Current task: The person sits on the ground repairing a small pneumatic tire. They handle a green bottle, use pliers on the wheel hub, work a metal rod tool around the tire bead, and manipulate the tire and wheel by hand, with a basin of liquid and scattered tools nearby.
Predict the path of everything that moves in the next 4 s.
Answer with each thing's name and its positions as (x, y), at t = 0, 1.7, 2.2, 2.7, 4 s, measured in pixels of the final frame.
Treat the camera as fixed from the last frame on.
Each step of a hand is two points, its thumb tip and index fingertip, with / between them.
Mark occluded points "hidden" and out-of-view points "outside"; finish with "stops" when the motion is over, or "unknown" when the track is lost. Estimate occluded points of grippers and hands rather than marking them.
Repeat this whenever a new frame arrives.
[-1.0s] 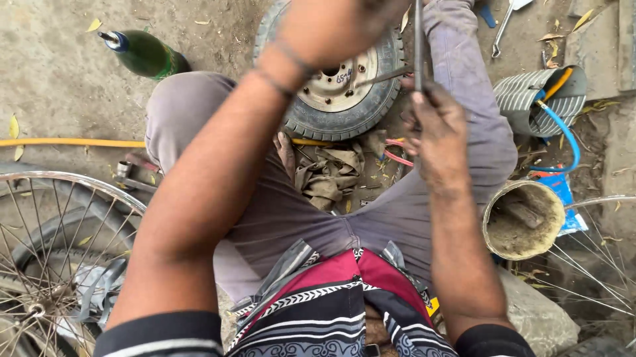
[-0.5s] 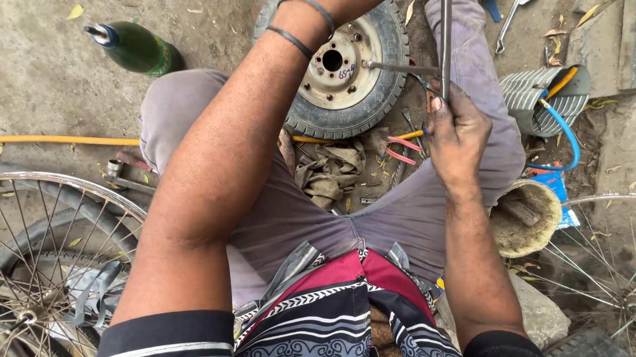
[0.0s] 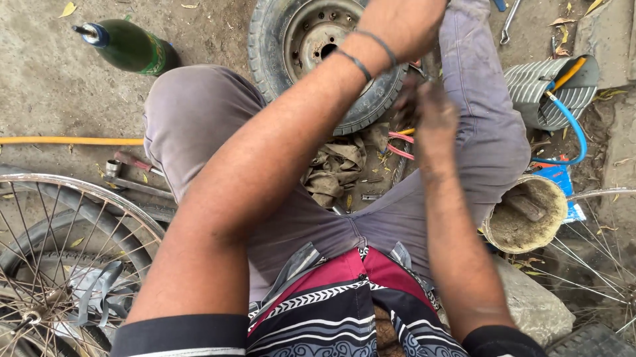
left hand: (433, 21)/(431, 15) outside (477, 10)/outside outside (452, 37)/outside
right hand: (425, 90)/(408, 90) (359, 125)/(358, 120) (361, 117)/(360, 118) (364, 120)/(363, 121) (386, 136)/(381, 123)

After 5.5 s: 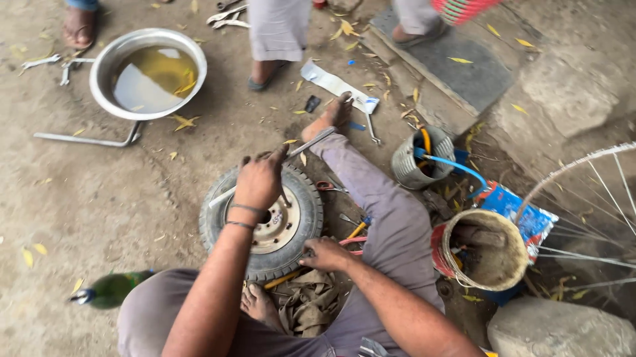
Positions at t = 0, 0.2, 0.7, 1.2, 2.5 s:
metal T-handle socket wrench: (278, 164) (293, 191) (295, 166) (284, 174) (279, 165)
left hand: (283, 171)/(292, 144) (312, 174)/(301, 161) (303, 171)/(298, 140) (318, 172)/(307, 163) (309, 160)/(289, 150)

